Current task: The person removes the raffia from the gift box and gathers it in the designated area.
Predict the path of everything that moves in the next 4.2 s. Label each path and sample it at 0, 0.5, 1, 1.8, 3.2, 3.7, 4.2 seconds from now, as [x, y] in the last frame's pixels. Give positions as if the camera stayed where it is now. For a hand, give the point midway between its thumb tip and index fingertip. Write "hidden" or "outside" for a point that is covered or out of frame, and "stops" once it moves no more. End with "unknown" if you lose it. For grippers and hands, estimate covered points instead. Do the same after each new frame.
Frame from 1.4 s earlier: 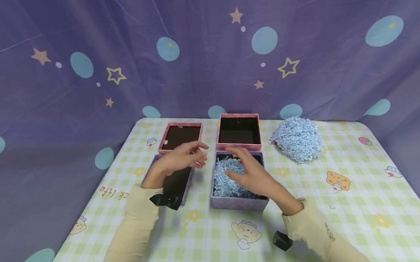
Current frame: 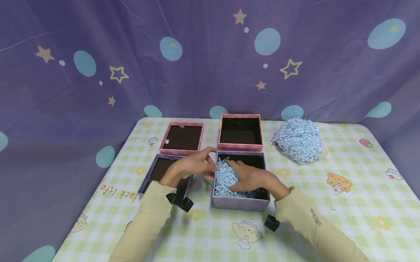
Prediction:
light blue raffia bundle: [231, 179] [232, 179] [236, 171] [245, 154] [313, 162] [321, 181] hidden
right hand: [222, 174] [226, 171] [234, 157] [252, 136] [320, 148] [320, 167] unknown

